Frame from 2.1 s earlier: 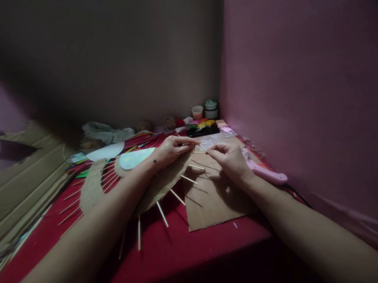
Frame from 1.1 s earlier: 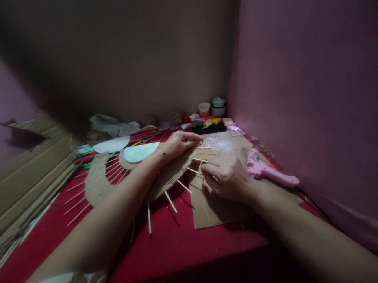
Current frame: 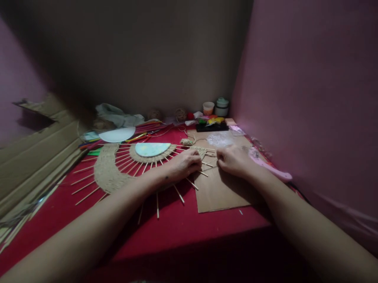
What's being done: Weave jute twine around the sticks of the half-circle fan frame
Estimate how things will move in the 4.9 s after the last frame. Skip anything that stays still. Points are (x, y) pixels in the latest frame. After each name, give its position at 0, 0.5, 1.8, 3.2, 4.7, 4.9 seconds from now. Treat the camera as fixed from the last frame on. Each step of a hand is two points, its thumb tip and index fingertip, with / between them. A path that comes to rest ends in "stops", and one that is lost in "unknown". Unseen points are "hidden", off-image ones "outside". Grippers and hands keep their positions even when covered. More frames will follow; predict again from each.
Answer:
half-circle woven stick fan frame: (150, 166) (148, 167) (150, 168) (156, 170) (145, 175) (147, 174)
left hand: (203, 167)/(200, 171) (202, 168)/(198, 172) (190, 175)/(188, 178) (200, 209)/(199, 217) (155, 215)/(159, 218) (158, 228)/(154, 237)
right hand: (222, 158)/(219, 160) (224, 158)/(221, 159) (213, 142)/(205, 142) (200, 173)/(196, 178) (174, 192)/(171, 195) (172, 191)/(172, 195)

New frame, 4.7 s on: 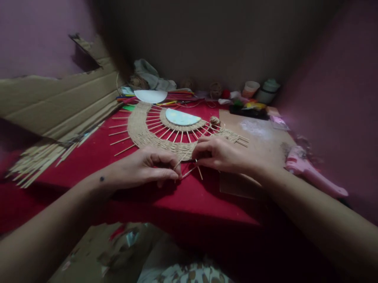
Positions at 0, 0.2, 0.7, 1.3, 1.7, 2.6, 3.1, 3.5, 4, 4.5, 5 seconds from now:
small ball of jute twine with strand: (215, 121) (215, 121) (215, 121) (215, 121) (215, 121) (205, 97) (230, 87) (248, 74) (215, 115) stops
left hand: (181, 176)/(181, 181) (181, 188)/(175, 195) (174, 189)/(174, 193) (159, 165)/(157, 169) (146, 150)/(147, 154) (148, 157)/(147, 162) (145, 159)/(148, 162) (144, 159)/(147, 163) (142, 159)/(142, 160) (121, 165)/(122, 165) (113, 182)/(117, 182)
right hand: (199, 163)/(195, 164) (196, 162)/(195, 165) (195, 160)/(195, 163) (182, 161)/(180, 165) (184, 164)/(177, 166) (198, 99)/(200, 101) (220, 87)/(226, 84) (237, 80)/(247, 68) (165, 153)/(160, 159) (165, 156)/(159, 160) (153, 159)/(154, 162)

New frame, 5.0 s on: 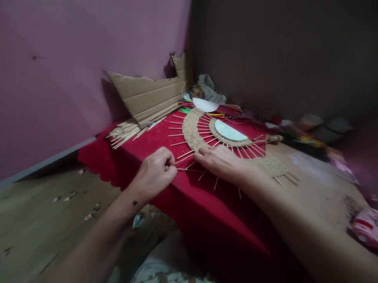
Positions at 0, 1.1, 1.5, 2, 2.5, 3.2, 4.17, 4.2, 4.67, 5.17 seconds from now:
left hand: (170, 166)/(173, 167) (173, 133)/(174, 134) (167, 141)/(168, 142) (167, 140)/(169, 142) (181, 137)/(181, 140) (199, 143)/(197, 143) (177, 145)/(175, 140) (176, 145)/(174, 140) (174, 147)/(172, 147) (177, 139)/(178, 140)
right hand: (201, 159)/(198, 161) (200, 156)/(197, 156) (190, 144)/(187, 146) (185, 141)/(185, 144) (192, 144)/(189, 148) (213, 163)/(208, 167) (214, 157)/(207, 156) (213, 156)/(205, 156) (185, 146)/(186, 149) (187, 148)/(187, 151)

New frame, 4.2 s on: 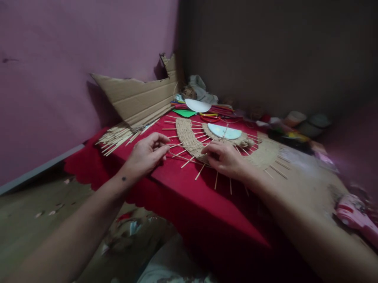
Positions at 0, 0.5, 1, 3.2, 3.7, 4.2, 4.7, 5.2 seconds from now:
small ball of jute twine with strand: (245, 143) (245, 143) (245, 143) (254, 117) (249, 124) stops
left hand: (172, 148)/(169, 144) (169, 150)/(167, 151) (172, 142)/(174, 143) (178, 137)/(178, 138) (175, 132)/(172, 133) (162, 136)/(163, 139) (158, 138)/(160, 141) (174, 149)/(176, 151)
right hand: (209, 157)/(202, 158) (180, 149)/(181, 152) (183, 150)/(183, 153) (258, 93)/(255, 91) (186, 145)/(182, 150) (173, 136)/(173, 140) (177, 139)/(175, 141) (187, 156)/(186, 161)

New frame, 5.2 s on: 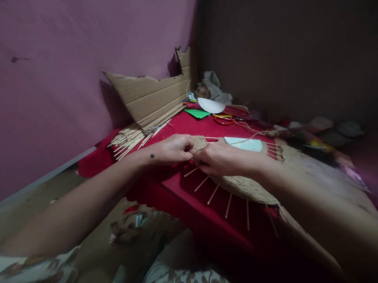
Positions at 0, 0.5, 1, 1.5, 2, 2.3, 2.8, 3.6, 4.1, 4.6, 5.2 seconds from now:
half-circle woven stick fan frame: (243, 161) (248, 166) (247, 168) (246, 167) (245, 168) (245, 168) (246, 168) (242, 165) (248, 166) (248, 171) (255, 174)
left hand: (189, 155)/(191, 157) (193, 156)/(193, 158) (188, 143)/(186, 145) (178, 140)/(178, 141) (171, 144)/(172, 147) (171, 145)/(173, 147) (179, 141)/(179, 143) (185, 138)/(184, 139) unknown
right hand: (204, 164)/(202, 169) (210, 167)/(202, 169) (204, 169)/(194, 167) (202, 163)/(195, 164) (186, 144)/(184, 145) (188, 144)/(186, 145) (188, 146)/(186, 148) (265, 218)/(258, 197) (270, 211)/(256, 194) (296, 223)/(275, 203) (200, 157)/(196, 157)

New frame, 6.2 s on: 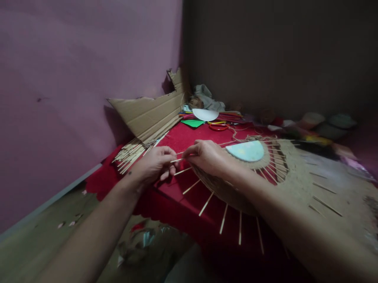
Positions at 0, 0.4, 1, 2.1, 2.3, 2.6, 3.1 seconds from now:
left hand: (179, 159)/(176, 160) (176, 156)/(172, 157) (189, 154)/(188, 153) (188, 161)/(187, 162) stops
right hand: (188, 156)/(182, 157) (190, 156)/(185, 158) (192, 156)/(188, 158) (193, 157)/(188, 158) (197, 157)/(190, 156) (201, 168)/(195, 160) (197, 174)/(195, 157)

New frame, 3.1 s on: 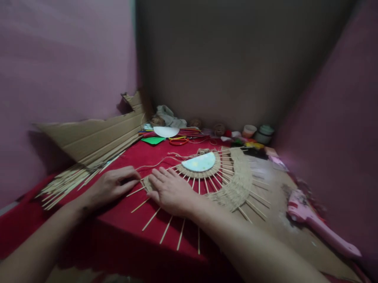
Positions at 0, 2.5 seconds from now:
half-circle woven stick fan frame: (203, 184) (195, 184)
pink hot glue gun: (316, 221) (279, 178)
right hand: (145, 194)/(148, 176) (275, 184)/(263, 177)

